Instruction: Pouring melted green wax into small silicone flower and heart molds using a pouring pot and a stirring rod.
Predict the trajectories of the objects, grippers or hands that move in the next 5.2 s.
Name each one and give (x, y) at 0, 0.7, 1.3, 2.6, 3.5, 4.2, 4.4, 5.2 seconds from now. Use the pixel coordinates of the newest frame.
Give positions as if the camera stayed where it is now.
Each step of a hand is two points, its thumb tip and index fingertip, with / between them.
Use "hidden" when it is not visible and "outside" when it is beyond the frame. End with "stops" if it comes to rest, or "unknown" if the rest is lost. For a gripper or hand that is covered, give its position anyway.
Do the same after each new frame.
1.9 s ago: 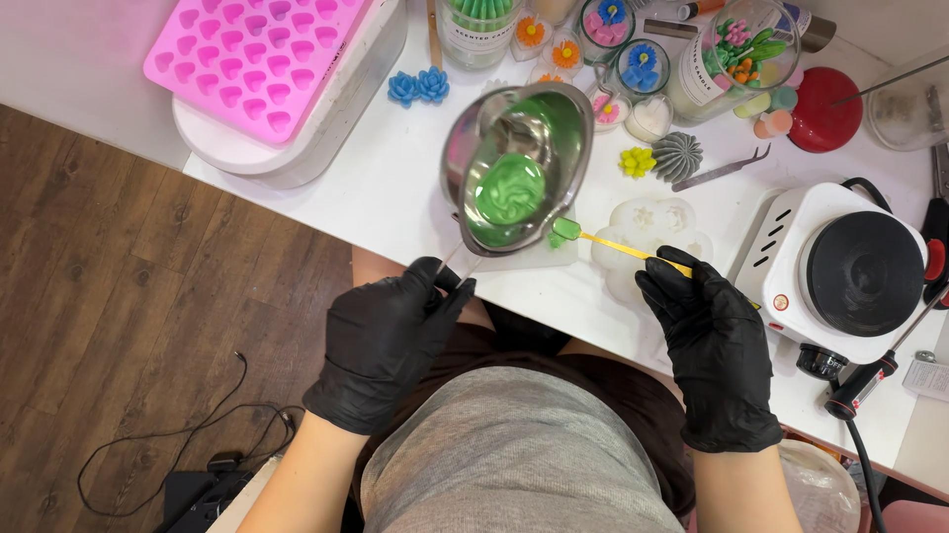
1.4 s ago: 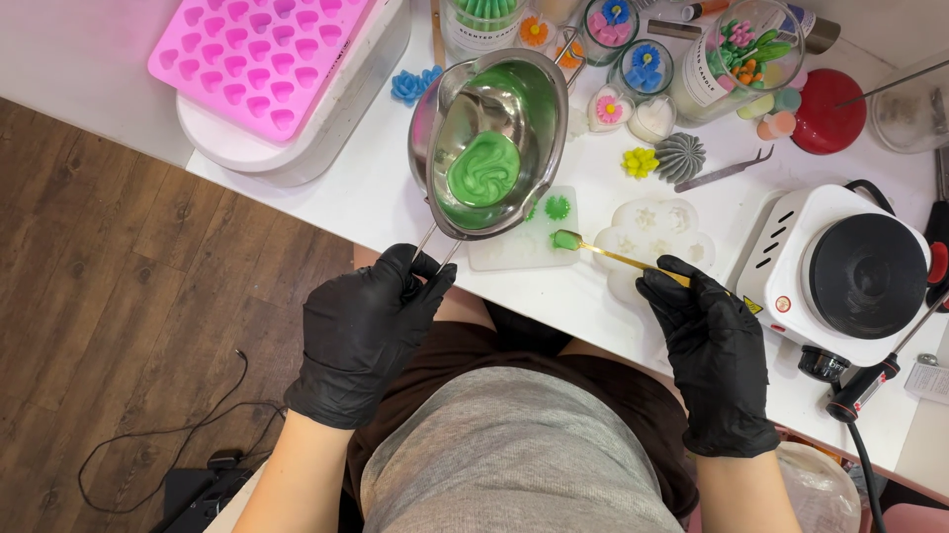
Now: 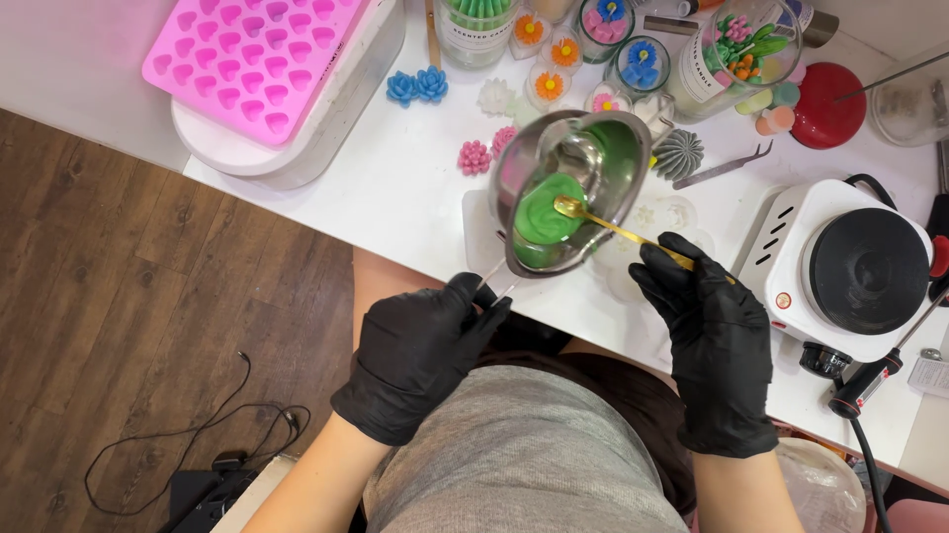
stainless steel pouring pot: (569, 191) (542, 177) (491, 148) (560, 186) (516, 162) (502, 152) (503, 152) (516, 156)
long gold stirring spoon: (638, 238) (640, 250) (634, 262) (639, 245) (640, 256) (633, 263) (633, 265) (652, 261)
left hand: (502, 307)/(482, 302) (484, 298)/(470, 298) (450, 278)/(429, 274) (494, 306)/(478, 300) (465, 285)/(445, 283) (456, 281)/(436, 276) (457, 283)/(437, 275) (469, 281)/(446, 277)
right hand: (716, 276)/(674, 243) (718, 278)/(681, 254) (708, 284)/(666, 263) (718, 273)/(680, 251) (717, 282)/(683, 261) (685, 290)/(656, 268) (709, 290)/(663, 265) (721, 283)/(688, 263)

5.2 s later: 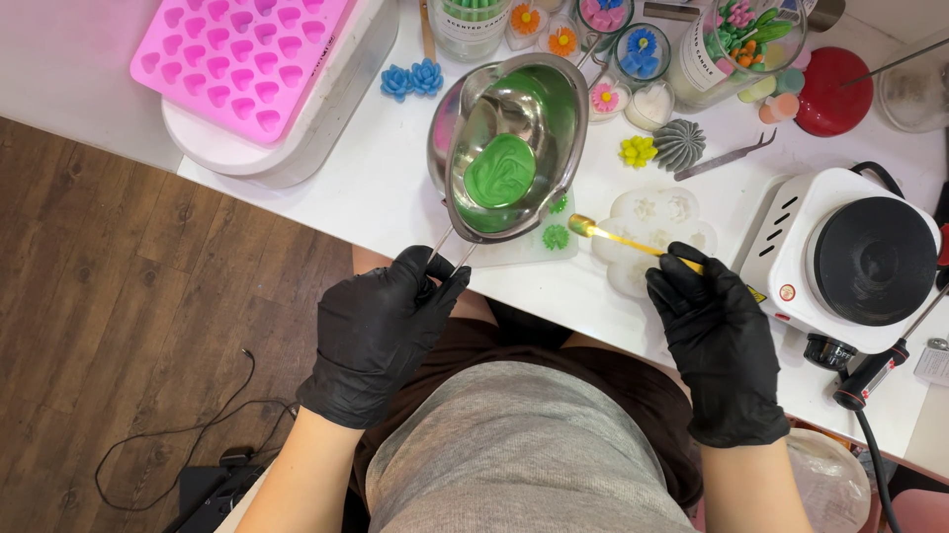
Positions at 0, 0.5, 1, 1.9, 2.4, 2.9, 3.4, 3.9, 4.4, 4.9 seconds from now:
stainless steel pouring pot: (509, 148) (568, 180) (533, 172) (439, 138) (457, 142) (472, 147) (558, 182) (534, 177) (427, 143) (438, 138)
long gold stirring spoon: (652, 252) (640, 225) (631, 230) (620, 247) (616, 250) (640, 226) (628, 227) (625, 234) (621, 245) (616, 250)
left hand: (463, 276)/(441, 273) (499, 304)/(481, 300) (472, 303)/(459, 295) (409, 282)/(392, 276) (422, 282)/(403, 278) (434, 284)/(416, 280) (490, 306)/(471, 299) (475, 301)/(459, 298) (404, 280)/(385, 273) (409, 279)/(388, 273)
right hand: (723, 273)/(690, 253) (717, 253)/(673, 226) (710, 249)/(665, 231) (697, 261)/(654, 244) (677, 269)/(638, 248) (717, 248)/(678, 226) (702, 252)/(663, 227) (705, 253)/(668, 232) (699, 258)/(652, 240) (684, 261)/(643, 248)

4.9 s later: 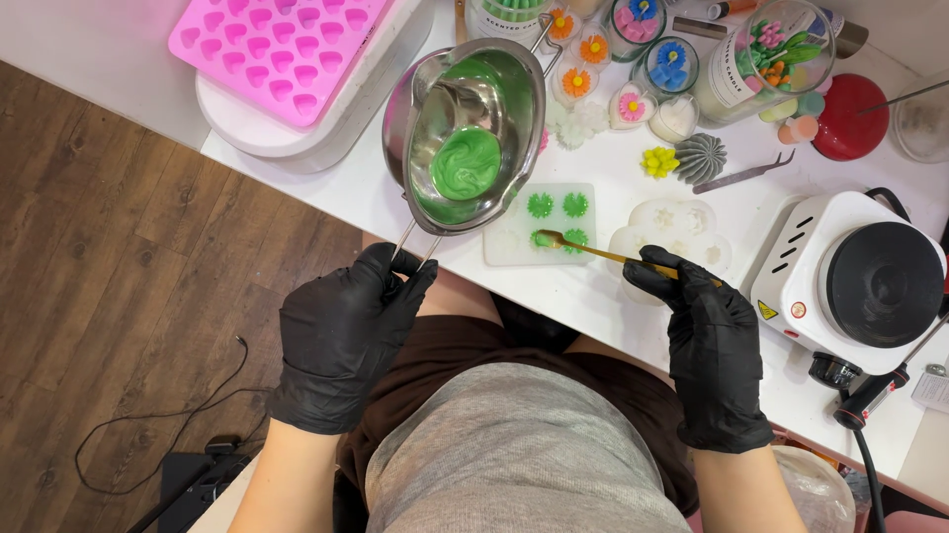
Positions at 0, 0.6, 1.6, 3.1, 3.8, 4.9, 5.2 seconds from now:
stainless steel pouring pot: (467, 135) (473, 138) (568, 191) (474, 141) (563, 183) (462, 134) (473, 141)
long gold stirring spoon: (627, 259) (627, 261) (629, 245) (625, 262) (632, 237) (625, 258) (622, 262)
left hand: (426, 273)/(406, 266) (431, 273)/(410, 266) (497, 310)/(477, 298) (432, 278)/(411, 271) (489, 304)/(473, 295) (421, 273)/(398, 265) (428, 275)/(408, 266)
right hand: (694, 274)/(653, 259) (687, 281)/(650, 261) (708, 264)/(668, 247) (691, 284)/(650, 262) (705, 262)/(661, 238) (699, 275)/(650, 258) (685, 279)/(645, 259)

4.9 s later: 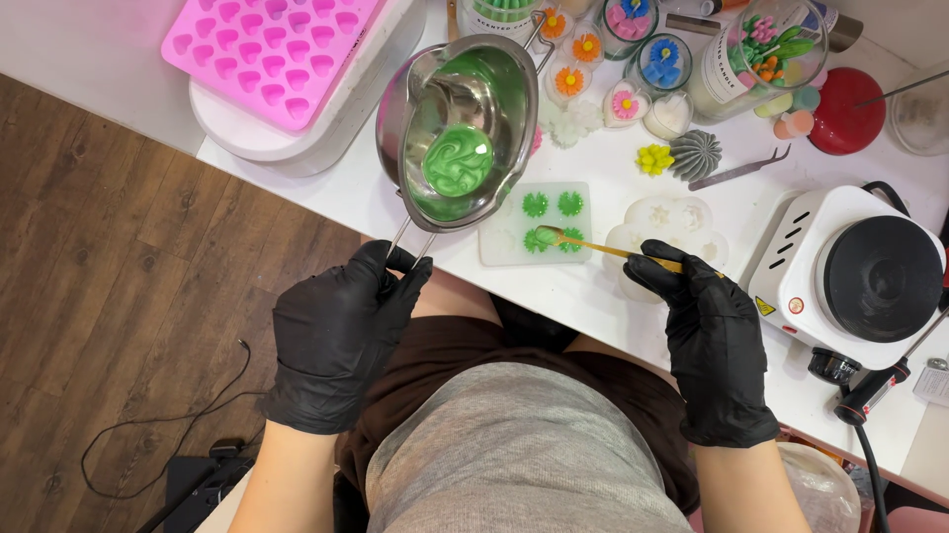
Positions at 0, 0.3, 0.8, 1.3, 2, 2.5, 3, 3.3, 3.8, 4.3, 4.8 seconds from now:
stainless steel pouring pot: (460, 132) (471, 139) (477, 139) (538, 167) (565, 180) (455, 132) (459, 135) (460, 133) (461, 133) (479, 133) (569, 185)
left hand: (422, 271)/(399, 263) (428, 273)/(408, 265) (431, 275)/(411, 268) (473, 289)/(457, 277) (495, 300)/(477, 289) (419, 270)/(399, 264) (420, 271)/(400, 265) (421, 270)/(400, 264) (421, 270)/(402, 262) (433, 269)/(412, 263) (494, 305)/(476, 295)
right hand: (699, 269)/(650, 253) (686, 273)/(646, 254) (690, 271)/(646, 253) (719, 262)/(678, 239) (707, 264)/(672, 245) (697, 263)/(656, 251) (683, 272)/(642, 255) (677, 284)/(642, 255) (675, 283)/(636, 260) (722, 258)/(678, 243) (708, 261)/(669, 238)

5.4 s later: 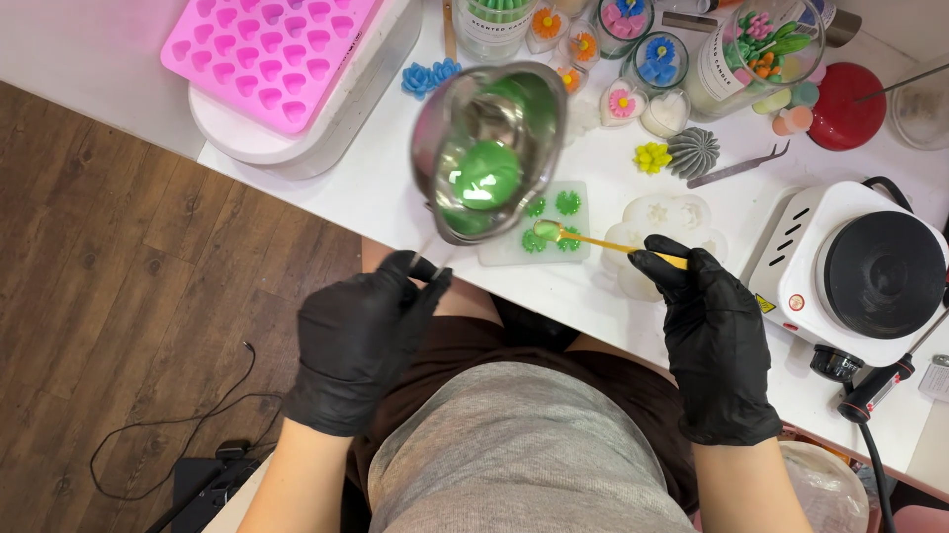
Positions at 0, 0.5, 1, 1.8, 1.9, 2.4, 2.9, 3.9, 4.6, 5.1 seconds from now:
stainless steel pouring pot: (489, 151) (445, 129) (464, 136) (614, 194) (628, 200) (664, 208) (660, 218) (655, 228) (658, 227) (666, 223)
long gold stirring spoon: (627, 250) (618, 257) (633, 243) (701, 248) (720, 252) (775, 303) (769, 303) (744, 303) stops
left hand: (443, 279)/(426, 272) (411, 269)/(391, 261) (424, 273)/(405, 263) (524, 317)/(507, 299) (536, 321)/(519, 303) (565, 308)/(552, 293) (555, 303)/(550, 284) (550, 301)/(544, 286) stops
right hand: (702, 266)/(661, 248) (688, 269)/(644, 253) (705, 261)/(666, 243) (773, 275)/(737, 248) (800, 283)/(760, 257) (833, 352)/(829, 336) (821, 344)/(816, 324) (787, 339)/(788, 321) (784, 331)/(781, 308) (788, 331)/(788, 309)

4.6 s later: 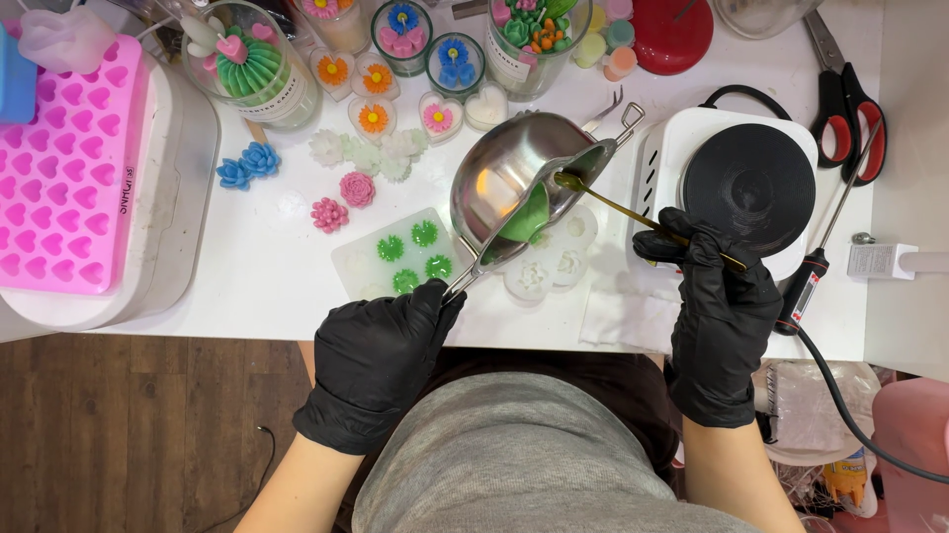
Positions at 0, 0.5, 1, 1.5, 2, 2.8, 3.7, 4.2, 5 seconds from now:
stainless steel pouring pot: (528, 188) (532, 183) (528, 178) (530, 177) (528, 178) (534, 182) (529, 182) (513, 174) (507, 166)
left hand: (450, 303)/(435, 293) (450, 302)/(435, 296) (447, 299)/(434, 289) (448, 298)/(432, 286) (448, 299)/(435, 289) (448, 300)/(435, 294) (446, 299)/(428, 289) (448, 289)/(431, 274) (437, 288)/(419, 272)
right hand: (698, 245)/(691, 221) (703, 243)/(699, 219) (703, 242)/(704, 217) (704, 241)/(700, 219) (701, 242)/(696, 217) (700, 243)/(692, 221) (703, 244)/(696, 220) (705, 239)/(694, 217) (733, 240)/(714, 221)

